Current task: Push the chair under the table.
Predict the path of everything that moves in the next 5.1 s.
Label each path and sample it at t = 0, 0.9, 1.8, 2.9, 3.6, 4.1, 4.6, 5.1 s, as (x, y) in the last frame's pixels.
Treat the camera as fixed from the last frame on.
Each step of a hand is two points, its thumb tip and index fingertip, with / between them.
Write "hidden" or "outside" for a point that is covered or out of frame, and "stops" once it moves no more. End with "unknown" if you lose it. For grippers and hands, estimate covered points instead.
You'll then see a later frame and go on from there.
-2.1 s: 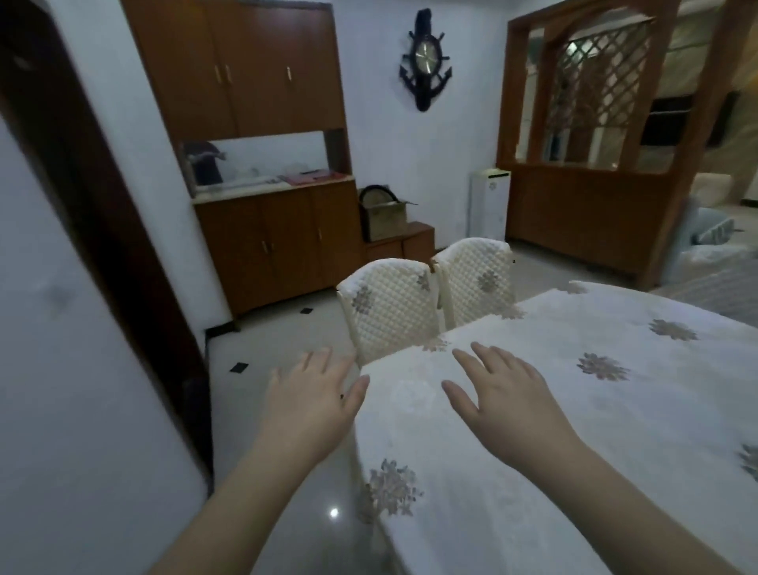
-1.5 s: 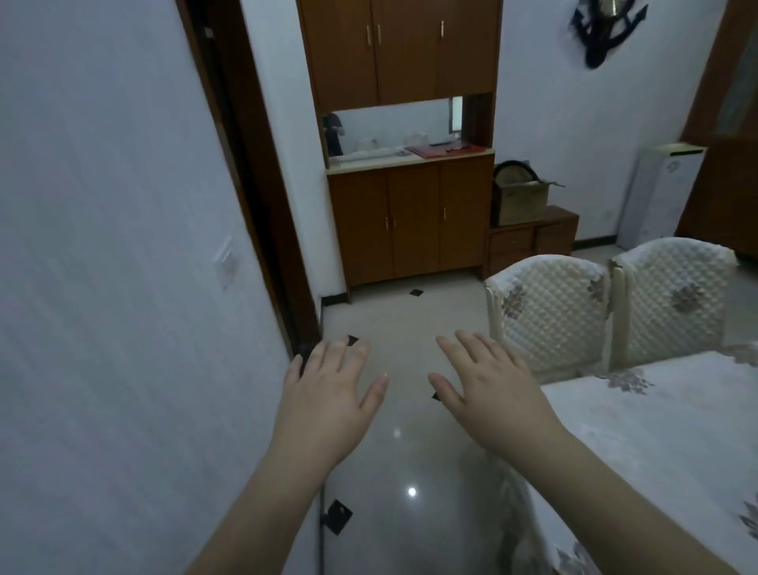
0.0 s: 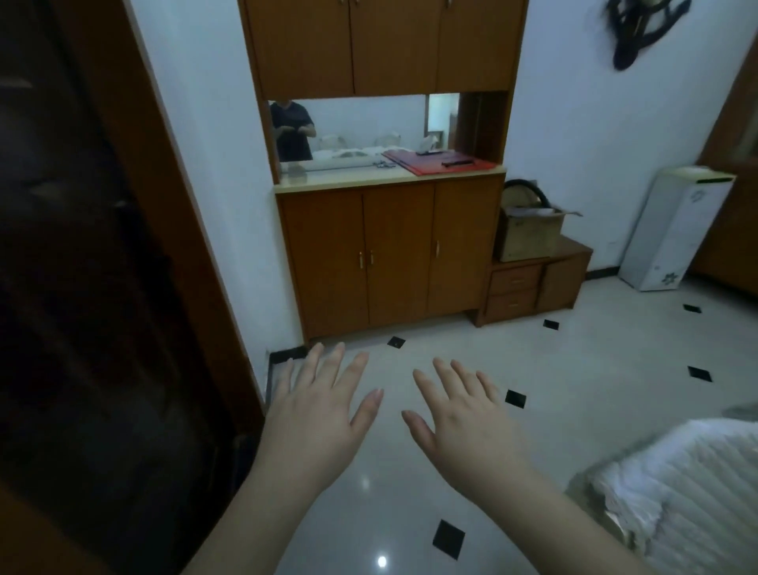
left hand: (382, 386)/(367, 338) (522, 226)/(518, 213) (678, 190)/(689, 185) outside outside outside outside unknown
right hand: (406, 404)/(418, 374) (537, 248)/(545, 251) (687, 203)/(710, 201) outside outside outside outside unknown

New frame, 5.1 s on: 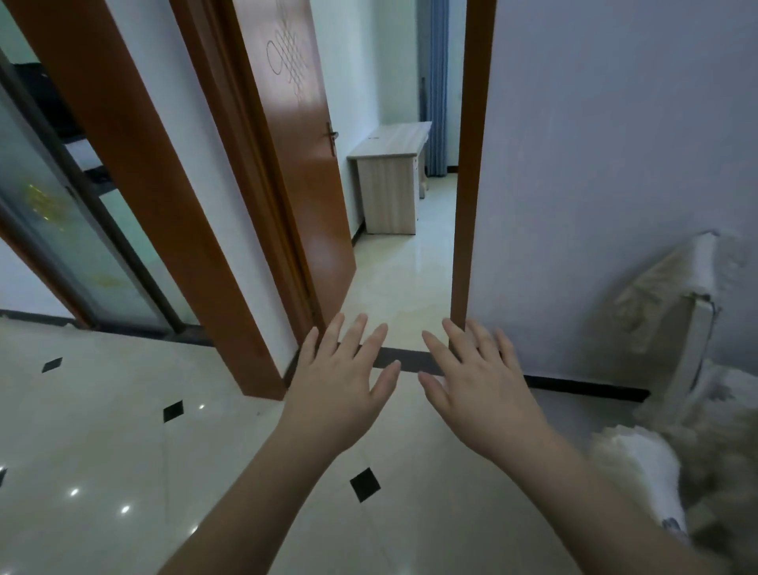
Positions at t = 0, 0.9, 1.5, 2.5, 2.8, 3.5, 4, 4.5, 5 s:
dining chair with quilted cream floral cover: (687, 326) (687, 326) (687, 326) (698, 325) (692, 331) (693, 339) (697, 341) (708, 339) outside
left hand: (402, 357)/(389, 311) (540, 220)/(546, 202) (645, 204)/(652, 200) (734, 236)/(736, 229) (722, 244)/(709, 229) (723, 249)/(710, 246) (723, 247)/(716, 246) (740, 245)/(749, 243) outside
right hand: (423, 368)/(422, 322) (563, 238)/(580, 235) (659, 214)/(680, 215) (709, 250)/(746, 251) (685, 259)/(717, 267) (689, 279)/(713, 280) (684, 280)/(706, 282) (707, 274)/(721, 279) (749, 266)/outside

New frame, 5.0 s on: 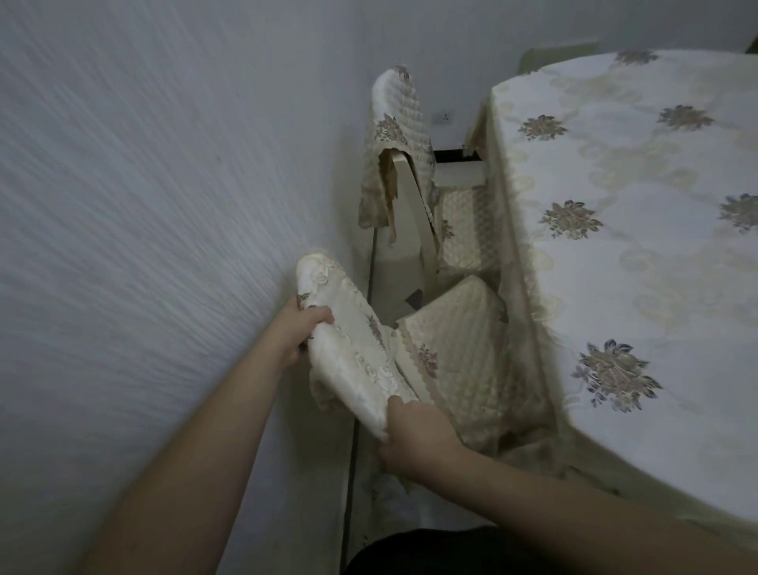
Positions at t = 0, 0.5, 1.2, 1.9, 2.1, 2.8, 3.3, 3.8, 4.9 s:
dining chair with quilted cream floral cover: (373, 350) (396, 286) (406, 270) (402, 276) (403, 277) (404, 278) (402, 279) (404, 282) (417, 293)
left hand: (339, 316)/(330, 297) (371, 249)/(371, 235) (379, 222)/(384, 208) (380, 273)/(342, 249) (379, 273)/(358, 264) (381, 274)/(366, 263) (382, 276)/(367, 263) (385, 283)/(356, 268) (727, 458)/(740, 412)
right hand: (385, 432)/(393, 406) (366, 351)/(385, 338) (357, 311)/(378, 301) (359, 342)/(389, 315) (362, 342)/(388, 320) (364, 347)/(387, 325) (369, 344)/(392, 318) (407, 344)/(427, 314) outside

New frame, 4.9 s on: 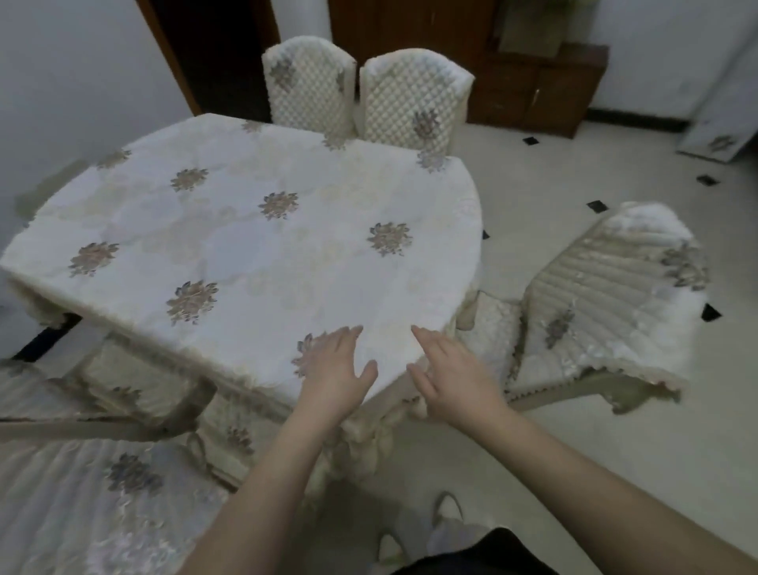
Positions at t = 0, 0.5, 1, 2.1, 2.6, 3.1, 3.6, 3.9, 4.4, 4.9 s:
dining chair with quilted cream floral cover: (592, 314) (592, 314) (592, 314) (592, 314) (592, 314) (587, 318) (558, 316) stops
left hand: (373, 357)/(357, 325) (557, 346)/(547, 305) (750, 300)/(740, 266) (636, 178)/(604, 155) (675, 227)/(632, 208) (701, 305)/(655, 295) (648, 337)/(626, 330) (644, 343)/(621, 334) (638, 348)/(618, 344) (638, 345)/(620, 340)
right hand: (410, 362)/(415, 330) (631, 360)/(631, 329) outside (690, 183)/(650, 167) (702, 166)/(629, 165) (700, 247)/(640, 249) (657, 254)/(637, 244) (654, 254)/(638, 243) (656, 263)/(635, 249) (658, 261)/(634, 250)

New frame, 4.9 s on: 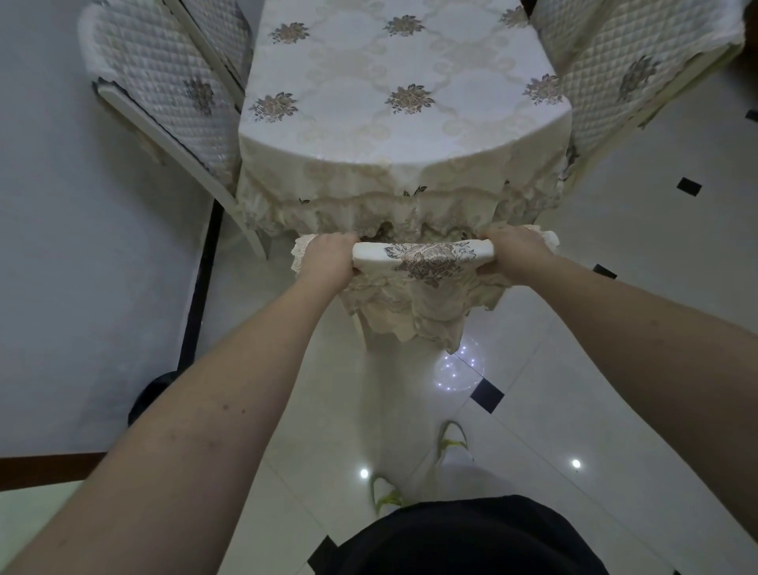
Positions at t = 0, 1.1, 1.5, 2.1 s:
left hand: (356, 268)/(352, 250) (362, 283)/(356, 232) (401, 289)/(373, 231) (383, 290)/(380, 231)
right hand: (478, 273)/(479, 247) (469, 270)/(474, 237) (447, 297)/(449, 248) (452, 288)/(447, 242)

